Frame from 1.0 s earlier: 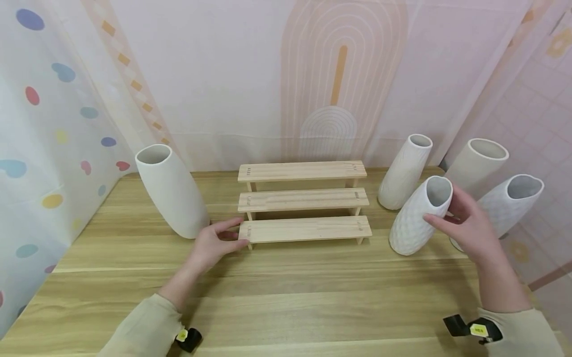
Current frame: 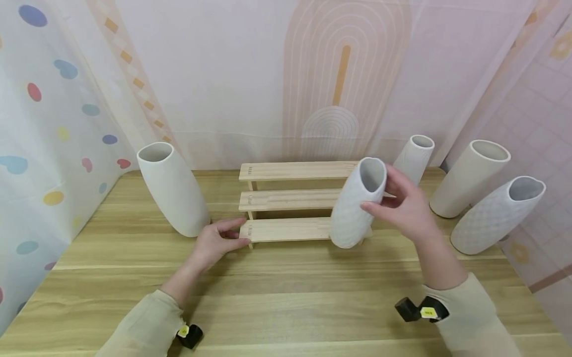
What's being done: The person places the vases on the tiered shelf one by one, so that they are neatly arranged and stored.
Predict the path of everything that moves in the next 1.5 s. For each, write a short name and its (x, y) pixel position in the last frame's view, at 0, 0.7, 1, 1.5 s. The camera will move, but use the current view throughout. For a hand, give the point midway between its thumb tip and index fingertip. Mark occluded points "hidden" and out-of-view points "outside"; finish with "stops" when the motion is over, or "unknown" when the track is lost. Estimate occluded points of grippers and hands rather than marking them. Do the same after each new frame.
white textured vase with heart-shaped mouth: (357, 204) (296, 202) (284, 200) (279, 200)
right hand: (352, 185) (282, 181) (269, 179) (263, 180)

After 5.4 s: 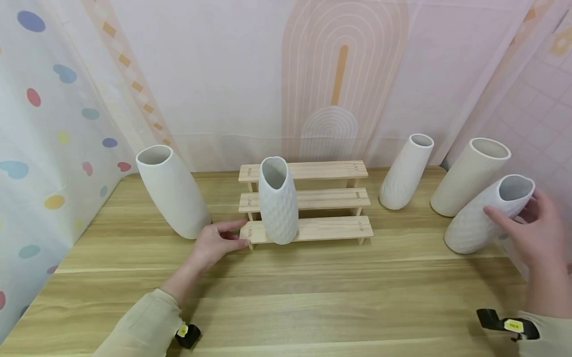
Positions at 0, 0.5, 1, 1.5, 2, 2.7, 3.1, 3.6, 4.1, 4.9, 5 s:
white textured vase with heart-shaped mouth: (487, 214) (440, 209) (386, 203) (355, 200) (349, 198) stops
right hand: (480, 196) (436, 191) (380, 186) (345, 180) (338, 179) (341, 178) (370, 184) (411, 177) (429, 164) (406, 147) (405, 145)

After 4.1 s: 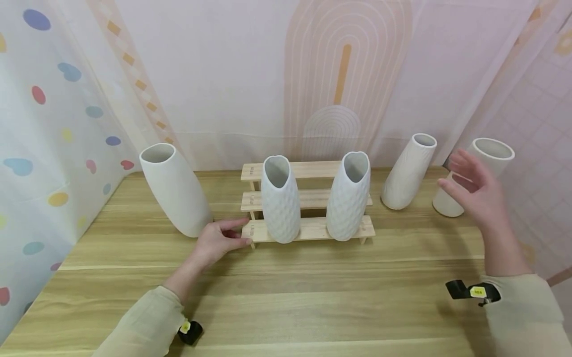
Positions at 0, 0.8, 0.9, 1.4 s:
right hand: (432, 164) (409, 147) (408, 145) (404, 151)

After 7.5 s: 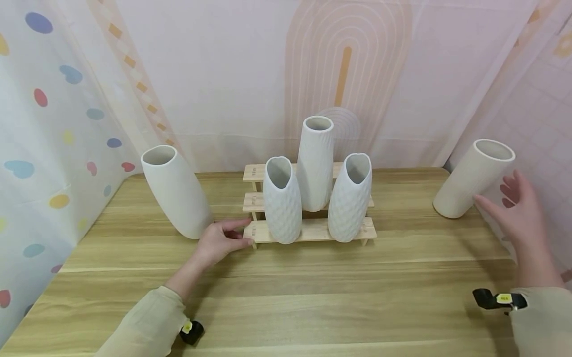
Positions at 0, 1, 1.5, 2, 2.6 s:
cream ribbed cylindrical vase: (473, 179) (468, 183) (448, 173) (430, 141) (388, 132)
right hand: (479, 180) (453, 174) (432, 164) (417, 135) (373, 125)

